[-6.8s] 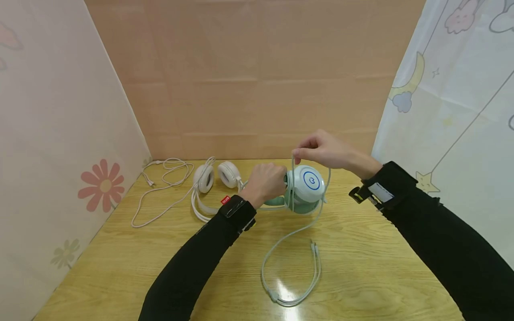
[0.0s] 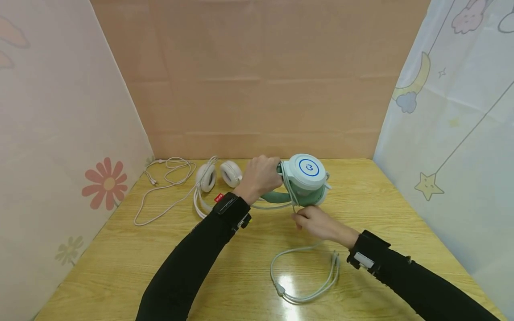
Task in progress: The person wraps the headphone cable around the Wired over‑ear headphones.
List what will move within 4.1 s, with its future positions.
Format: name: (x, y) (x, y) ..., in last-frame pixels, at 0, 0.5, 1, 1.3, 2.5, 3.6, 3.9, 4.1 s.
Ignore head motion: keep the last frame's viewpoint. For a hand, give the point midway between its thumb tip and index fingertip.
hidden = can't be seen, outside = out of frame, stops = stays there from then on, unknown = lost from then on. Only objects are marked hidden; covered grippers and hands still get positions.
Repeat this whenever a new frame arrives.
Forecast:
left hand: (282, 174) (283, 172) (280, 174) (280, 175) (283, 177) (281, 184) stops
right hand: (301, 225) (302, 217) (305, 214) (305, 211) (306, 186) (310, 163) (314, 159) (312, 158)

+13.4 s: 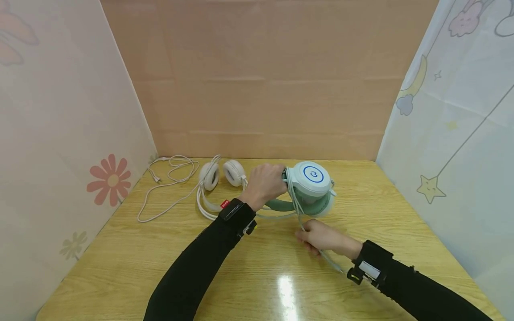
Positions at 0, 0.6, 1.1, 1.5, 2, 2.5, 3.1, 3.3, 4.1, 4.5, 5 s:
left hand: (287, 180) (285, 182) (285, 184) (288, 187) (289, 190) (290, 191) (294, 190) (294, 190) (296, 191) (296, 193) (291, 193)
right hand: (304, 243) (301, 241) (306, 232) (301, 226) (299, 218) (300, 209) (298, 201) (299, 196) (298, 192) stops

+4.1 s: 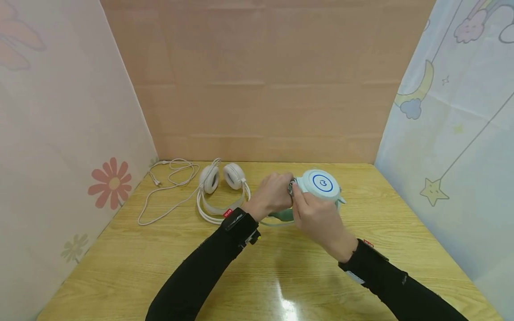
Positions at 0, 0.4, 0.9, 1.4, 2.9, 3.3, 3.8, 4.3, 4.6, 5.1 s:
mint green wired over-ear headphones: (306, 194) (307, 195) (303, 197) (301, 197) (296, 207) (297, 201) (296, 193) (295, 189) (298, 190) (300, 190)
left hand: (296, 193) (296, 195) (291, 195) (292, 194) (288, 198) (283, 192) (275, 184) (275, 185) (279, 187) (282, 190)
right hand: (298, 194) (298, 196) (298, 193) (298, 192) (304, 196) (334, 183) (333, 204) (315, 198) (318, 197) (323, 196)

